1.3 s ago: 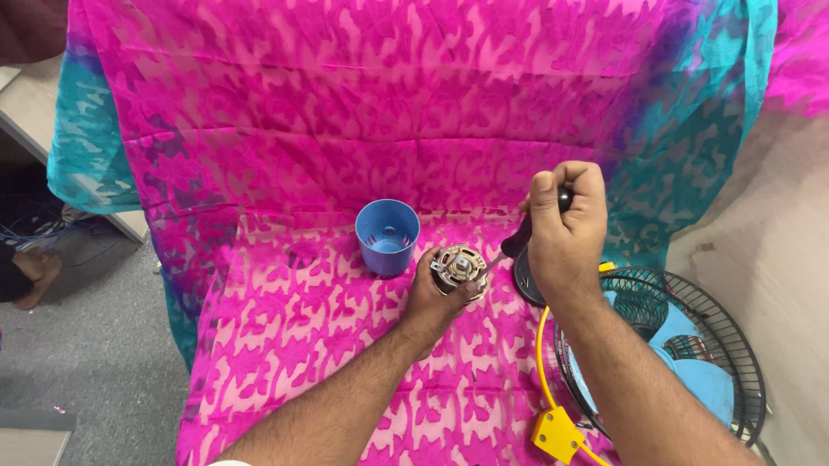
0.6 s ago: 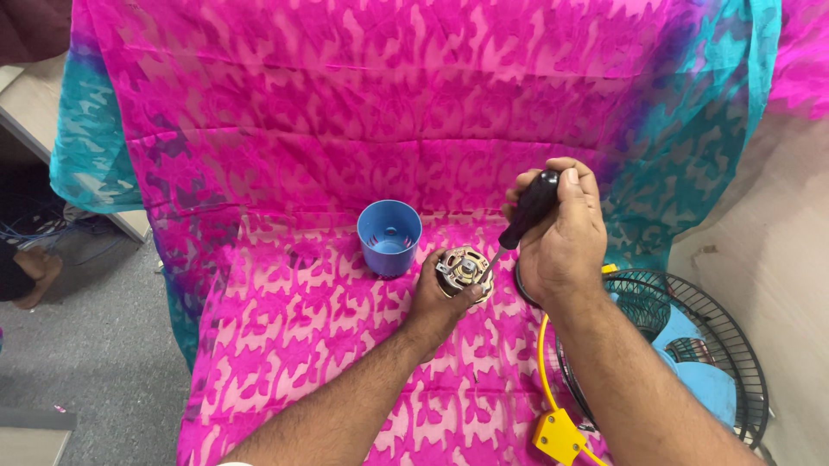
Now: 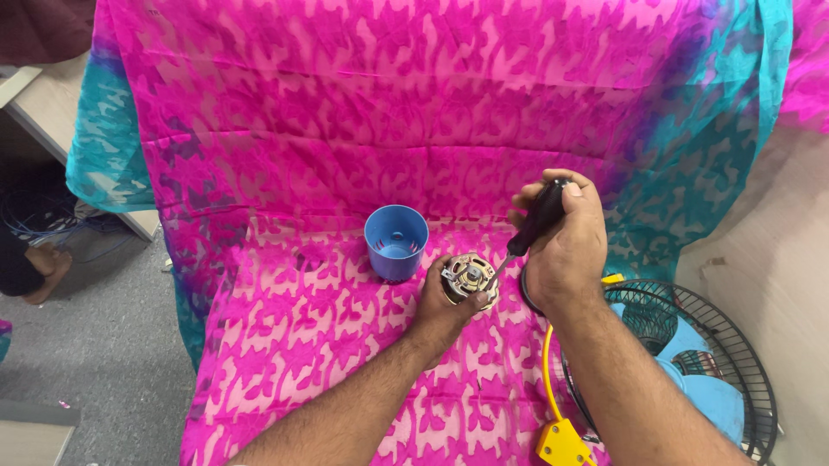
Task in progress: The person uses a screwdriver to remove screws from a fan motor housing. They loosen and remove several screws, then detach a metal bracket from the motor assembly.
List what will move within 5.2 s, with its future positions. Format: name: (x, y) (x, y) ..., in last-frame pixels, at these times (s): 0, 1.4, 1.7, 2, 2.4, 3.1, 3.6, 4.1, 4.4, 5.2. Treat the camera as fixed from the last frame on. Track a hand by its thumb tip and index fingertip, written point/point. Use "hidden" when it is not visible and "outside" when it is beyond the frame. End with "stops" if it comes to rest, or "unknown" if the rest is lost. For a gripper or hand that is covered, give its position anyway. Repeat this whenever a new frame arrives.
metal fan motor: (469, 280) (469, 281) (470, 280) (470, 283) (467, 282) (469, 292) (473, 307) (459, 324) (460, 323) (457, 337)
black-handled screwdriver: (525, 236) (515, 240) (511, 240) (516, 240) (523, 248) (537, 381) (542, 379) (519, 331) (514, 333) (509, 399)
bent metal bracket: hidden hidden hidden hidden hidden hidden hidden (458, 336) (460, 343) (461, 381)
left hand: (487, 296)/(451, 256) (485, 298)/(449, 258) (485, 299)/(450, 259) (485, 302)/(451, 260) (487, 298)/(447, 260) (485, 297)/(455, 270) (484, 330)/(446, 295) (475, 348)/(430, 316) (485, 360)/(425, 294) (462, 368)/(456, 301)
right hand: (567, 188)/(554, 177) (559, 186)/(530, 188) (527, 191)/(531, 187) (557, 185)/(529, 182) (537, 201)/(553, 190) (557, 424)/(549, 405) (527, 398)/(524, 388) (497, 348)/(502, 324) (492, 344)/(498, 325) (489, 420)/(492, 410)

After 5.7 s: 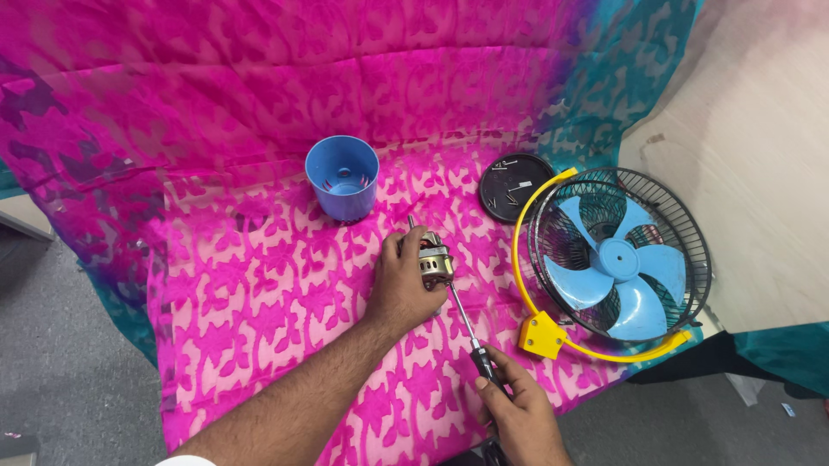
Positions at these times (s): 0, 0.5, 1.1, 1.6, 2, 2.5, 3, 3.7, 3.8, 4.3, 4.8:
metal fan motor: (433, 261) (436, 262) (443, 256) (448, 254) stops
black-handled screwdriver: (481, 356) (480, 357) (484, 353) (487, 350) (488, 351) (486, 350) (481, 351) (484, 351) (483, 348) (488, 314) (490, 351)
left hand: (439, 290)/(420, 228) (442, 289)/(422, 227) (448, 287)/(429, 224) (453, 284)/(433, 220) stops
right hand: (479, 384)/(483, 351) (478, 384)/(483, 353) (483, 380)/(488, 349) (484, 372)/(489, 347) (485, 376)/(488, 346) (484, 377)/(488, 347) (486, 375)/(483, 376) (499, 367)/(477, 380) (487, 364)/(484, 376) (494, 336)/(488, 330) (506, 382)/(488, 368)

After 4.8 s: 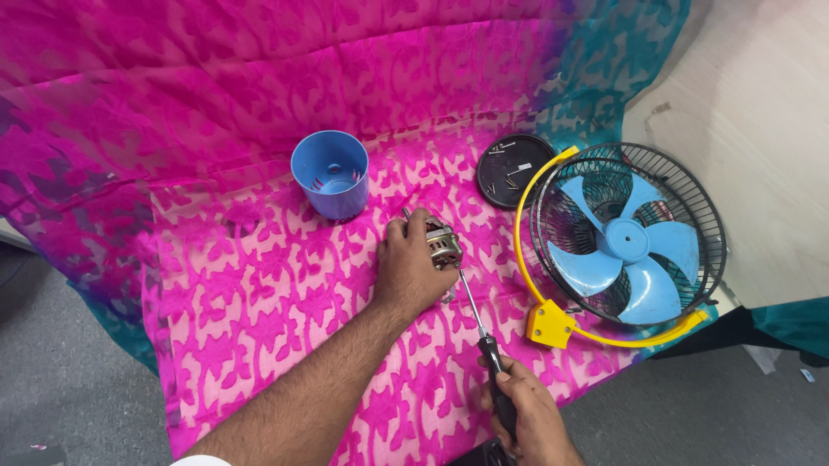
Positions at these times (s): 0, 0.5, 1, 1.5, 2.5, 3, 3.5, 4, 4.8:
right hand: (505, 378)/(487, 364) (499, 370)/(483, 360) (494, 374)/(480, 362) (491, 375)/(476, 365) (482, 370)/(485, 355) (491, 366)/(467, 363) (480, 370)/(483, 360) (481, 362)/(477, 359) (495, 363)/(495, 357)

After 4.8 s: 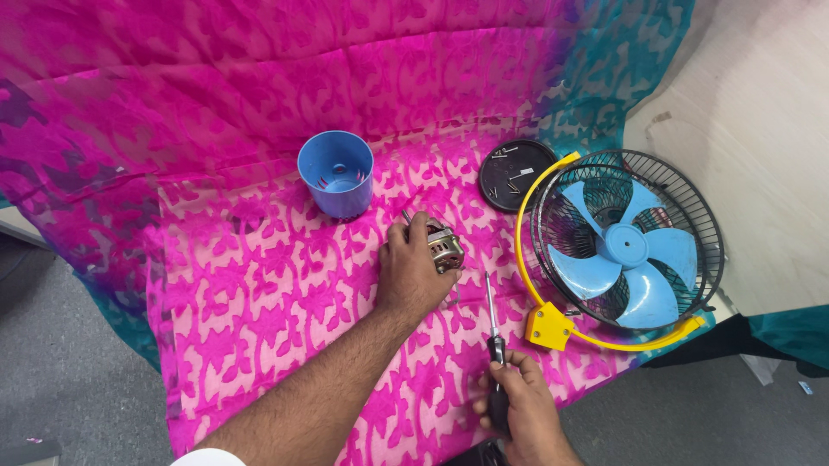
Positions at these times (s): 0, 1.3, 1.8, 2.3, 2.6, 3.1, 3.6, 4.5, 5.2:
metal fan motor: (443, 249) (431, 232) (419, 223) (434, 222) (429, 239) stops
black-handled screwdriver: (496, 348) (492, 285) (535, 267) (543, 244) (536, 237) (527, 179) (514, 184) (513, 188) (514, 194)
left hand: (456, 280)/(422, 214) (433, 213)/(408, 210) (398, 196)/(401, 215) (430, 203)/(416, 199) (424, 218)/(410, 212) (422, 214)/(413, 212) (418, 212)/(409, 212) stops
right hand: (495, 364)/(495, 358) (476, 334)/(485, 295) (531, 277)/(536, 261) (542, 237)/(552, 225) (528, 243)/(543, 213) (540, 183)/(566, 134) (524, 191)/(549, 144) (524, 193)/(549, 148) (527, 206)/(552, 151)

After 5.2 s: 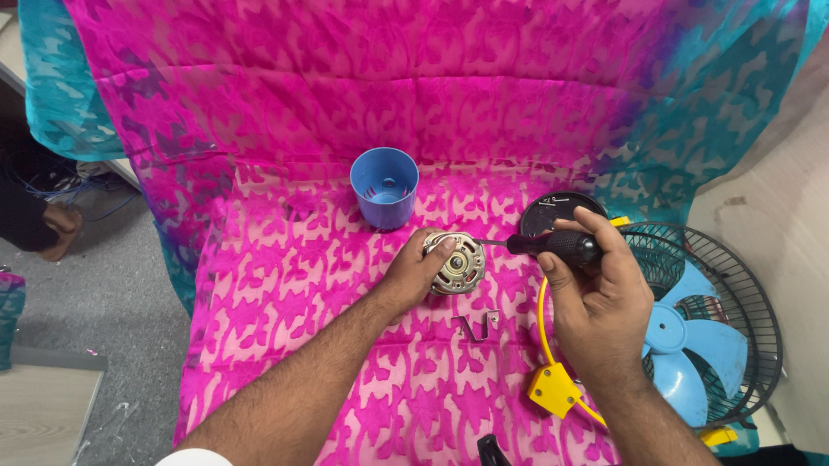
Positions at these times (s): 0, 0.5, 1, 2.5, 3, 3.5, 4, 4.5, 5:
black-handled screwdriver: (534, 243) (526, 232) (523, 227) (523, 227) (495, 229) (480, 235) (500, 231) (488, 235) (478, 230)
left hand: (447, 239)/(443, 237) (455, 248)/(448, 238) (460, 268)/(457, 242) (462, 262)/(463, 242) (458, 261)/(460, 238) (457, 264)/(465, 246) (455, 257)/(463, 243) (455, 262)/(464, 244) (455, 260)/(457, 231)
right hand: (545, 257)/(579, 210) (548, 221)/(568, 182) (540, 222)/(553, 175) (549, 202)/(570, 203) (505, 237)/(512, 199) (487, 238)/(479, 217) (522, 213)/(546, 213) (494, 218)/(536, 216) (474, 227)/(478, 199)

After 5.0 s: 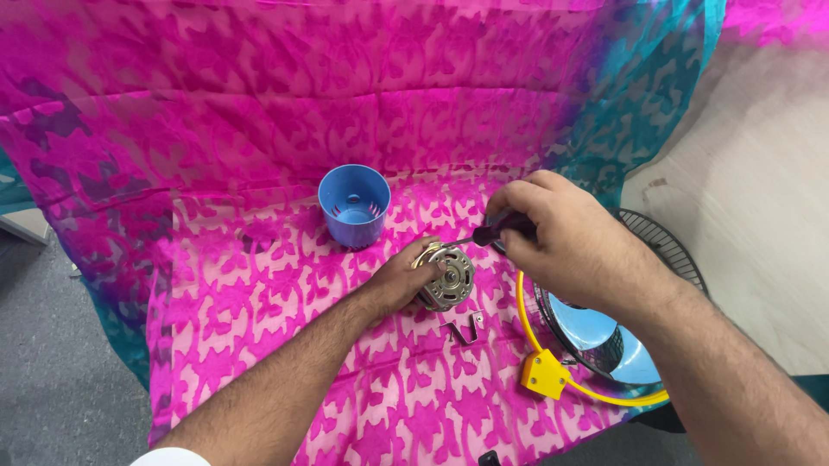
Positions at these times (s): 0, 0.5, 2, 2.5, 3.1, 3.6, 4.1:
right hand: (486, 231)/(481, 205) (503, 217)/(521, 213) (496, 225)/(519, 220) (487, 223)/(520, 212) (500, 216)/(527, 215) (485, 232)/(504, 186) (498, 240)/(483, 218)

